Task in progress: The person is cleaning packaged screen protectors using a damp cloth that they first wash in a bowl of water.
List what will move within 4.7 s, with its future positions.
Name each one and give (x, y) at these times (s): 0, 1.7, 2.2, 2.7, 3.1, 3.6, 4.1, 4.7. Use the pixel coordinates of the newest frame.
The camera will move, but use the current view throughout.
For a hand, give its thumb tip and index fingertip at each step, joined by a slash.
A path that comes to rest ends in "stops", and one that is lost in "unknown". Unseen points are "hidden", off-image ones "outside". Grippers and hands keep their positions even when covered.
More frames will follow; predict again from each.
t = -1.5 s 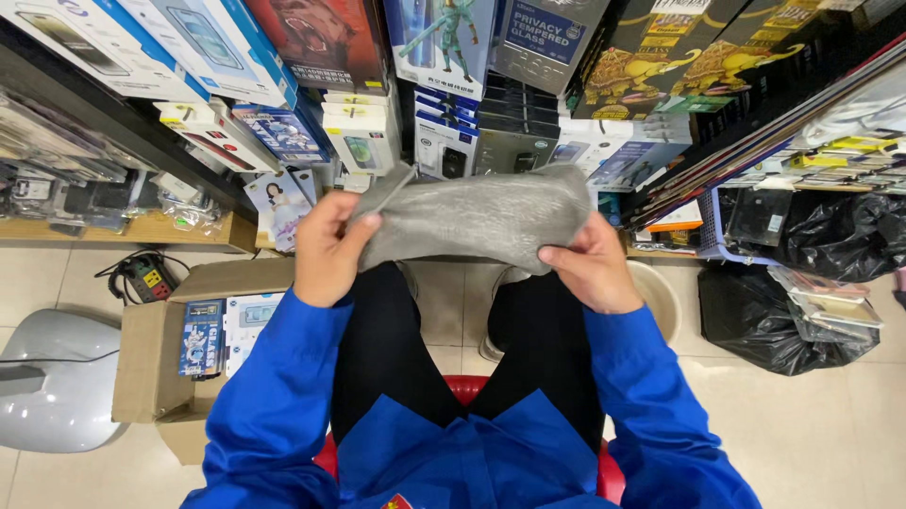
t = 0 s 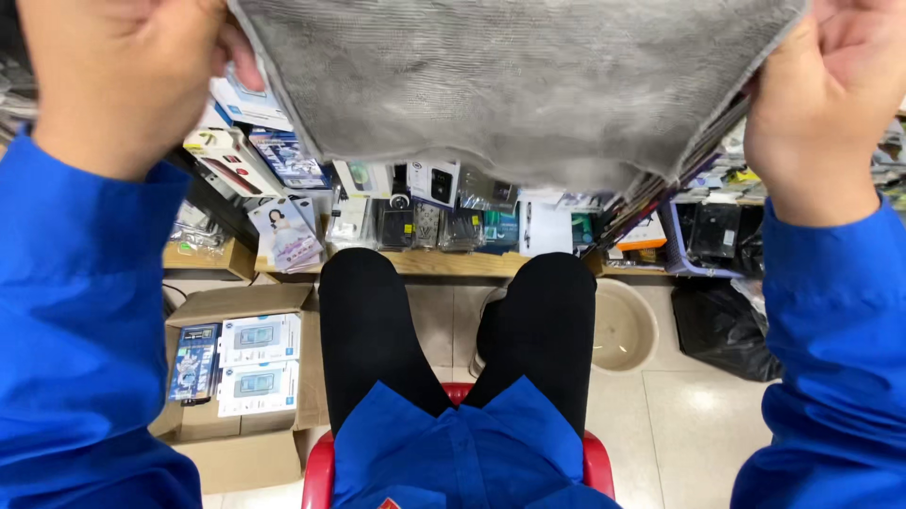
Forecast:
gray cleaning cloth: (510, 78) hidden hidden (467, 65) (458, 183) (454, 232) (455, 215) (438, 242)

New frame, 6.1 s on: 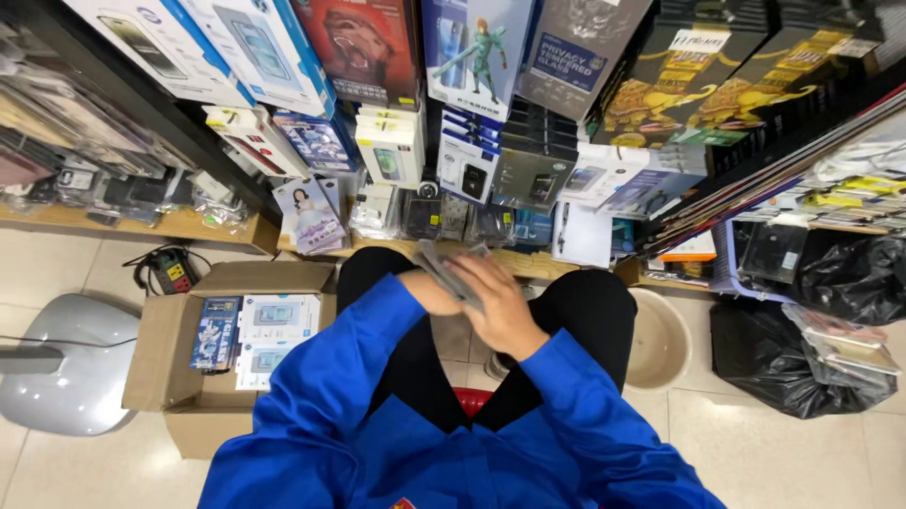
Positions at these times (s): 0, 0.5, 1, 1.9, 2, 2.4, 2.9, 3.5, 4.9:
gray cleaning cloth: (446, 271) (499, 247) (494, 260) (478, 257) (475, 261) (519, 262) (516, 259) (517, 264) (510, 237)
screen protector package picturing a woman: (309, 215) (309, 215) (309, 215) (309, 215) (309, 215) (309, 215) (309, 223) (279, 228) (474, 230)
left hand: (475, 254)/(477, 242) (508, 262)/(498, 207) (478, 240)/(483, 243) (460, 243)/(471, 237) (461, 246)/(468, 238) (312, 235)/(304, 230) (314, 252)/(312, 258) (316, 298)/(285, 246) (445, 225)/(481, 222)
right hand: (455, 293)/(449, 262) (508, 252)/(478, 236) (514, 240)/(510, 240) (512, 233)/(486, 235) (501, 240)/(492, 244) (541, 244)/(528, 243) (541, 237)/(531, 243) (533, 243)/(529, 248) (497, 275)/(495, 245)

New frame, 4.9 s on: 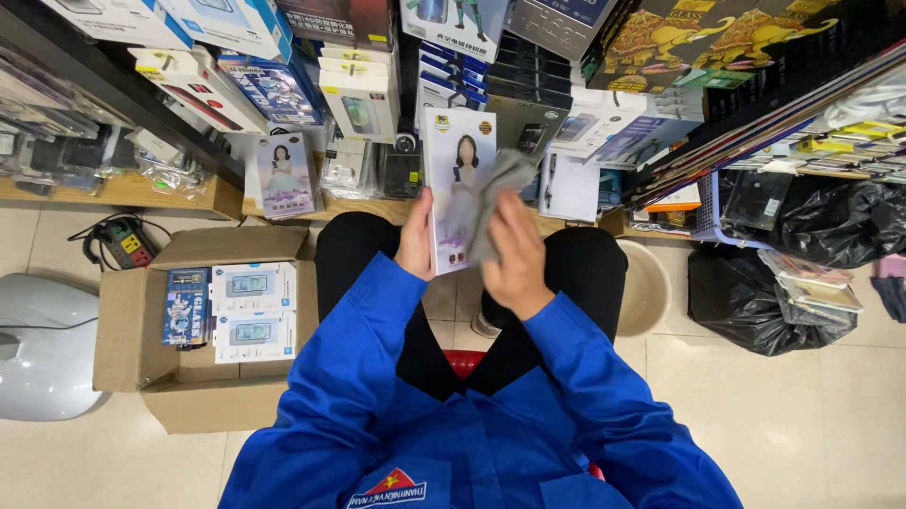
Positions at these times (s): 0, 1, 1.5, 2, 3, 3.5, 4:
gray cleaning cloth: (498, 198) (446, 267) (518, 132) (494, 211) (522, 192) (528, 199) (533, 205)
screen protector package picturing a woman: (459, 191) (451, 191) (480, 221) (464, 238) (494, 244) (494, 238) (490, 225)
left hand: (426, 186)/(465, 180) (416, 188)/(469, 182) (450, 218)/(482, 208) (469, 276)/(462, 195) (492, 308)/(499, 223) (497, 297)/(500, 218) (495, 274)/(493, 205)
right hand: (485, 239)/(483, 207) (434, 316)/(417, 262) (527, 158)/(527, 135) (497, 241)/(494, 198) (529, 224)/(518, 179) (548, 204)/(526, 174) (557, 206)/(524, 195)

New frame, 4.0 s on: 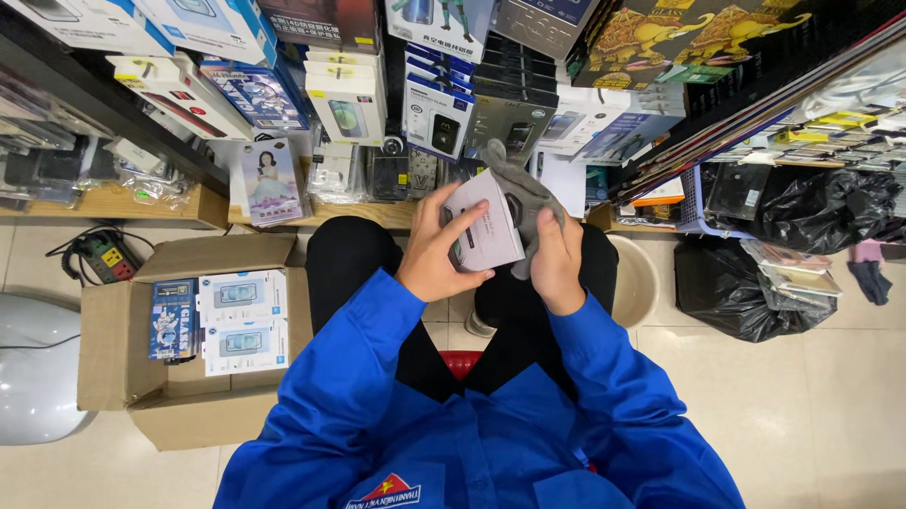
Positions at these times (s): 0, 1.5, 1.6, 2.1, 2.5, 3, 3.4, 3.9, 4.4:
gray cleaning cloth: (527, 201) (532, 249) (539, 232) (451, 216) (441, 298) (488, 174) (440, 243) (495, 255) (458, 206)
screen protector package picturing a woman: (484, 222) (448, 199) (449, 222) (451, 226) (410, 195) (456, 228) (422, 205) (422, 208) (452, 230)
left hand: (490, 272)/(486, 202) (475, 231)/(433, 165) (467, 215)/(434, 160) (411, 195)/(447, 161) (350, 180)/(423, 159) (417, 203)/(457, 197) (376, 186)/(438, 165) (408, 199)/(405, 162) (443, 212)/(439, 168)
right hand: (550, 202)/(517, 192) (579, 225)/(554, 218) (578, 212)/(558, 198) (424, 266)/(422, 214) (455, 342)/(426, 293) (470, 219)/(463, 167) (425, 299)/(410, 250) (529, 245)/(509, 239) (457, 245)/(452, 200)

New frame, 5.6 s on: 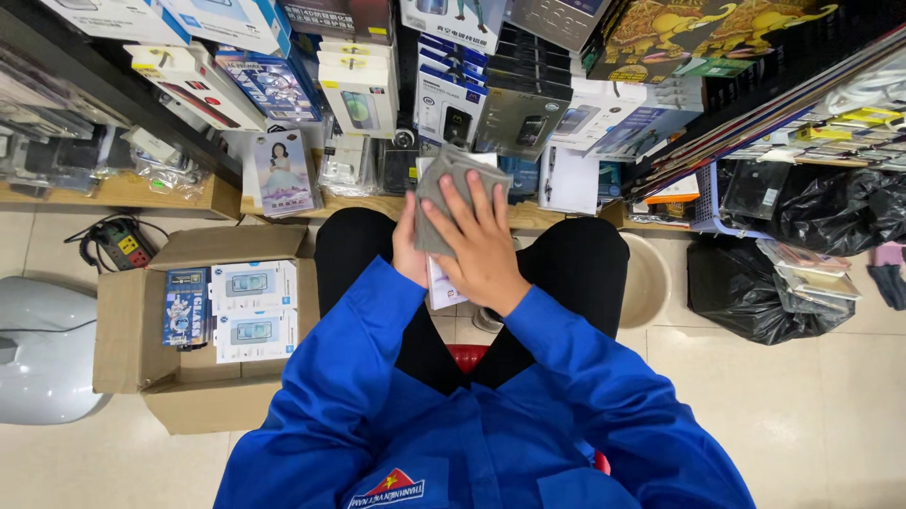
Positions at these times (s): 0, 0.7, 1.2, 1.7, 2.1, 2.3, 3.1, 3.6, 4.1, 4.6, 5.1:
gray cleaning cloth: (459, 202) (504, 284) (503, 192) (498, 270) (530, 166) (488, 218) (498, 224) (480, 208) (476, 216) (467, 250) (515, 215)
screen protector package picturing a woman: (450, 230) (402, 184) (457, 221) (412, 182) (472, 222) (432, 196) (406, 192) (405, 190) (413, 194) (401, 186) (437, 174)
left hand: (417, 190)/(458, 178) (337, 161)/(385, 139) (407, 180)/(438, 174) (350, 163)/(389, 150) (438, 175)/(439, 172) (380, 164)/(413, 157) (343, 175)/(384, 158) (351, 179)/(394, 164) (369, 185)/(400, 170) (354, 183)/(383, 160) (393, 166)/(418, 148)
right hand: (428, 252)/(420, 202) (540, 267)/(525, 260) (499, 218)/(505, 170) (520, 265)/(507, 246) (533, 185)/(527, 148) (486, 229)/(486, 192) (496, 253)/(487, 226) (461, 245)/(472, 203) (458, 246)/(464, 209) (471, 262)/(470, 218) (525, 206)/(512, 194)

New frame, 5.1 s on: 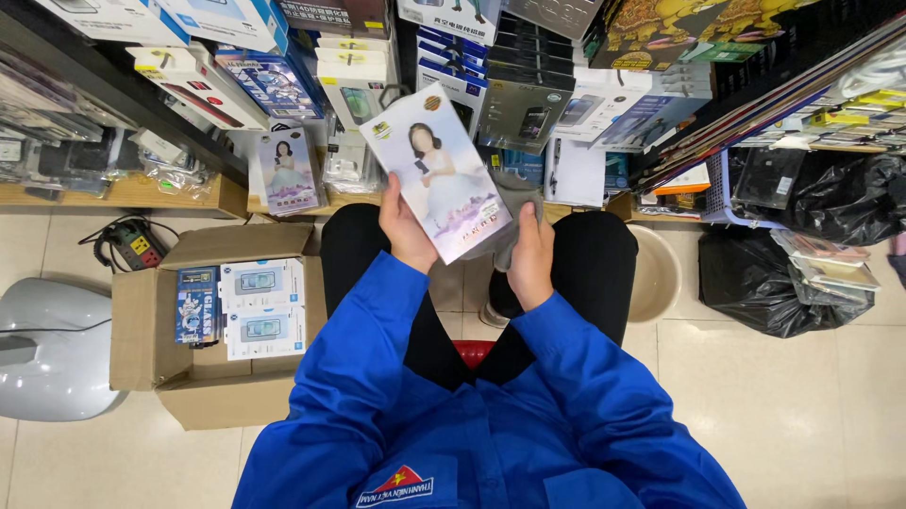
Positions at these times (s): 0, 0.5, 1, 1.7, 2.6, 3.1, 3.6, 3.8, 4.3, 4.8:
gray cleaning cloth: (515, 212) (456, 253) (465, 196) (522, 166) (543, 192) (489, 157) (535, 187) (495, 157) (445, 252) (505, 261)
screen protector package picturing a woman: (435, 173) (437, 179) (458, 199) (463, 201) (455, 205) (466, 232) (466, 218) (472, 229) (438, 194) (414, 183)
left hand: (390, 165)/(416, 146) (418, 168)/(427, 142) (410, 176)/(462, 164) (425, 184)/(457, 171) (431, 175)/(444, 141) (455, 195)/(480, 176) (429, 181)/(477, 177) (444, 187)/(480, 184) (394, 165)/(441, 152) (369, 159)/(407, 134)
right hand: (525, 202)/(513, 191) (450, 274)/(440, 237) (438, 247)/(424, 198) (516, 198)/(515, 157) (574, 163)/(556, 168) (479, 196)/(480, 147) (557, 176)/(544, 162) (476, 201)/(471, 148) (424, 302)/(409, 256) (536, 236)/(514, 233)

